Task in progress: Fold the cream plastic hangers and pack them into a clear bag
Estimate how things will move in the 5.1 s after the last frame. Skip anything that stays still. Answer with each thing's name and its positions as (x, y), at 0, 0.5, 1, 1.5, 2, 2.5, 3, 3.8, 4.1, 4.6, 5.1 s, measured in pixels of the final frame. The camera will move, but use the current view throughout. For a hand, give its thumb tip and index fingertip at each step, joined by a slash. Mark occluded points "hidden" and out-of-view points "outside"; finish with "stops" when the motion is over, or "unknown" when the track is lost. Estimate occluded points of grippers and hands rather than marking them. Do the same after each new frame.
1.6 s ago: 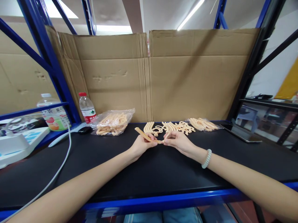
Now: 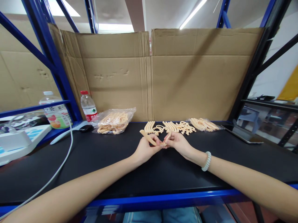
cream plastic hanger arm: (150, 139) (150, 135) (146, 134) (147, 133) (145, 134) (147, 134) (148, 135) (148, 134) (147, 134) (147, 134) (143, 130)
cream plastic hanger hook: (168, 136) (166, 133) (161, 129) (160, 129) (159, 130) (159, 134) (158, 134) (158, 135) (159, 135) (159, 132) (159, 123)
cream plastic hanger arm: (166, 126) (166, 126) (166, 126) (168, 125) (172, 128) (167, 123) (169, 129) (167, 131) (169, 133) (166, 129) (174, 131)
left hand: (166, 145)/(158, 145) (165, 143)/(160, 139) (164, 142)/(160, 140) (163, 141)/(159, 139) (163, 140)/(158, 138) (163, 142)/(157, 140) (164, 146)/(158, 142) (164, 146)/(158, 142) (164, 144)/(156, 142) (164, 143)/(156, 141) (158, 132)/(151, 134)
right hand: (163, 141)/(165, 140) (162, 140)/(164, 142) (170, 130)/(169, 129) (168, 129)/(166, 131) (174, 124)/(172, 124) (168, 134)/(170, 130) (165, 142)/(163, 139) (164, 143)/(164, 142) (164, 144)/(163, 141) (162, 143)/(164, 141) (171, 133)/(173, 130)

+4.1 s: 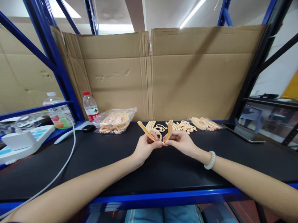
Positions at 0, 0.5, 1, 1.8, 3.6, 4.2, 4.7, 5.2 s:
cream plastic hanger arm: (148, 133) (147, 133) (144, 129) (153, 149) (151, 140) stops
cream plastic hanger hook: (159, 134) (159, 132) (160, 122) (163, 136) (164, 131) stops
cream plastic hanger arm: (169, 132) (167, 128) (174, 130) (179, 147) (177, 140) stops
left hand: (165, 143)/(157, 141) (165, 142)/(156, 140) (158, 131)/(152, 133) (150, 150)/(149, 149) (151, 141)/(153, 142) (151, 141)/(152, 142) (148, 135)/(151, 133) (146, 128)/(146, 127)
right hand: (164, 143)/(164, 140) (163, 142)/(165, 140) (172, 132)/(174, 129) (184, 149)/(182, 147) unknown

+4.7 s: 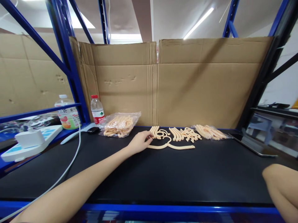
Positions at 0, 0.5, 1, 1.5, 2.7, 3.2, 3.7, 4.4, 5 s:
cream plastic hanger arm: (151, 131) (151, 131) (148, 129) (145, 124) (155, 141) (155, 141) (153, 138) (154, 137) (153, 134)
cream plastic hanger hook: hidden (164, 131) (163, 130) (164, 121) (174, 137) (173, 141) (173, 136) (163, 134) (163, 132)
left hand: (151, 140)/(154, 138) (150, 133)/(150, 132) (149, 133)/(148, 130) (146, 132)/(146, 124) (164, 145)/(163, 146) (164, 146)/(163, 147) (162, 139)/(159, 141) (167, 147)/(163, 147) (166, 145)/(163, 144)

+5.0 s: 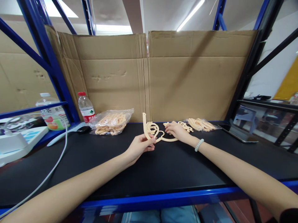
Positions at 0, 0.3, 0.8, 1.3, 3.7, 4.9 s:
cream plastic hanger arm: (145, 129) (143, 128) (144, 131) (144, 131) (148, 144) (148, 144)
cream plastic hanger hook: (156, 127) (152, 125) (154, 129) (154, 130) (160, 132) (160, 132)
cream plastic hanger arm: (167, 126) (168, 122) (162, 124) (168, 128) (174, 143) (174, 143)
right hand: (167, 130)/(165, 133) (169, 123)/(167, 122) (165, 135)/(165, 124) (159, 143)/(160, 138) (180, 144)/(179, 145) (180, 144)/(179, 144)

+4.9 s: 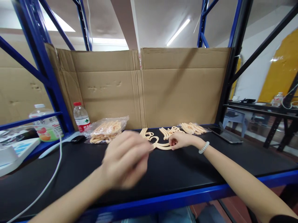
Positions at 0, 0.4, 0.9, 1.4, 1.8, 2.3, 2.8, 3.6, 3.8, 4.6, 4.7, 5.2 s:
cream plastic hanger arm: (142, 132) (142, 132) (138, 133) (137, 128) (139, 132) (141, 139) (140, 139) (139, 143) (141, 144) (141, 142) (140, 141) (140, 139)
cream plastic hanger hook: (150, 134) (150, 134) (151, 131) (154, 121) (157, 132) (156, 135) (155, 131) (156, 141) (158, 140) (159, 137) (159, 135) (157, 134)
right hand: (173, 149)/(172, 148) (165, 135)/(163, 137) (154, 135)/(151, 135) (157, 123)/(156, 123) (161, 131)/(162, 131) (157, 140)/(160, 136) (157, 145)/(159, 132) (156, 149)/(156, 146) (155, 150)/(156, 147) (154, 149)/(156, 147) (154, 147)/(156, 146) (154, 144)/(154, 145)

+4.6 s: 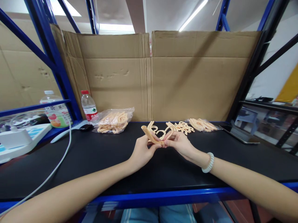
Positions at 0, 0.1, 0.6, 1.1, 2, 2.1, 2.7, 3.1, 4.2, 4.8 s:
cream plastic hanger arm: (150, 136) (149, 134) (149, 132) (146, 129) (144, 130) (144, 130) (144, 130) (144, 131) (147, 133) (145, 135)
cream plastic hanger hook: (170, 131) (170, 129) (167, 128) (159, 126) (156, 125) (156, 125) (156, 127) (156, 128) (156, 135) (154, 136)
cream plastic hanger arm: hidden hidden hidden (170, 127) (169, 125) (170, 125) (169, 133) (161, 125) (170, 132) (163, 132)
left hand: (162, 144)/(160, 142) (162, 142)/(158, 140) (164, 142)/(159, 139) (162, 140)/(159, 138) (161, 138)/(157, 136) (161, 138)/(157, 136) (160, 139)/(158, 138) (161, 140)/(158, 138) (164, 145)/(160, 143) (162, 147)/(156, 145)
right hand: (163, 143)/(165, 141) (163, 142)/(164, 141) (163, 138)/(162, 140) (172, 126)/(171, 126) (172, 124)/(169, 126) (170, 127)/(168, 128) (170, 134)/(167, 124) (166, 140)/(163, 133) (163, 147)/(162, 142) (160, 149)/(160, 145)

